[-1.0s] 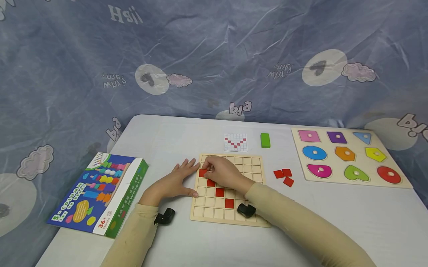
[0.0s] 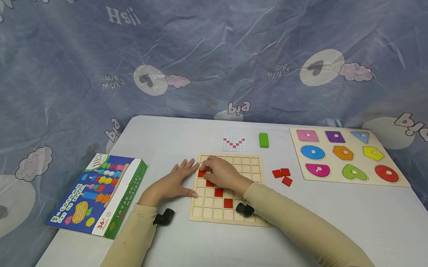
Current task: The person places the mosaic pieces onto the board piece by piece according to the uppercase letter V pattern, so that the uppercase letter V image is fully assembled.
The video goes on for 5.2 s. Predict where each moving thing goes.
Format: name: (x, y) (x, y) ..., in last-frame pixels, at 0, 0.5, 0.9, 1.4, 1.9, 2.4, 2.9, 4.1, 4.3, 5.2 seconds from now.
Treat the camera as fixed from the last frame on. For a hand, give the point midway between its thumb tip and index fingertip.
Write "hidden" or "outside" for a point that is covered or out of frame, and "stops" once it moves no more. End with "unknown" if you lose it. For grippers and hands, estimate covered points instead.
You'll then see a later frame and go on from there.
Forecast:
right hand: (207, 175) (207, 173) (210, 172) (215, 173) (226, 177) (240, 180) (254, 181) (290, 183) stops

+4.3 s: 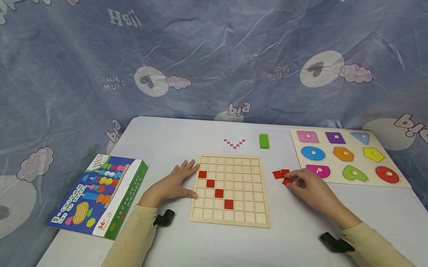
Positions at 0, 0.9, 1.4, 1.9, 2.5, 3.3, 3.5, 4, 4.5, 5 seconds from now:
red square mosaic tile: (288, 182) (287, 182) (286, 183) (282, 183) (272, 184) (253, 190) (248, 192) (242, 194) stops
right hand: (291, 183) (290, 185) (290, 186) (288, 183) (277, 184) (259, 190) (254, 191) (247, 194) (244, 195) (244, 195)

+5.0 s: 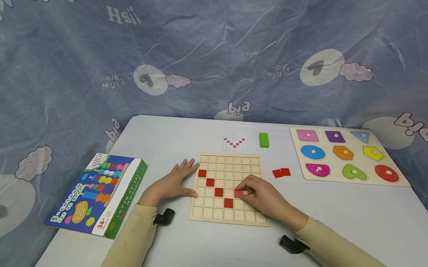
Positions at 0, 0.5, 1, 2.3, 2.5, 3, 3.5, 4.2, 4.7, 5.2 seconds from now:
right hand: (243, 194) (242, 195) (242, 194) (271, 184) (277, 180) (282, 174) (280, 178) stops

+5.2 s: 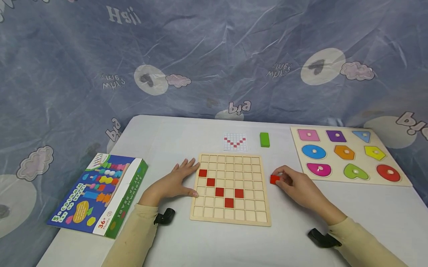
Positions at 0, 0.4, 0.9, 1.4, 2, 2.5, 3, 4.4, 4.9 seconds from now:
red square mosaic tile: (275, 179) (272, 179) (267, 181) (259, 183) (251, 185) stops
right hand: (280, 180) (279, 179) (274, 181) (265, 184) (257, 185) (255, 185) (254, 185) (253, 184) (258, 182)

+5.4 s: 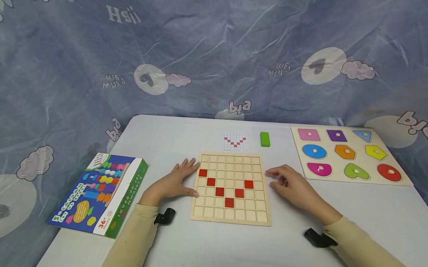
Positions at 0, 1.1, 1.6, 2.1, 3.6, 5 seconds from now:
red square mosaic tile: hidden (284, 173) (283, 176) (283, 178) (271, 177) (258, 175)
right hand: (274, 179) (289, 175) (287, 178) (286, 180) (278, 177) (265, 176)

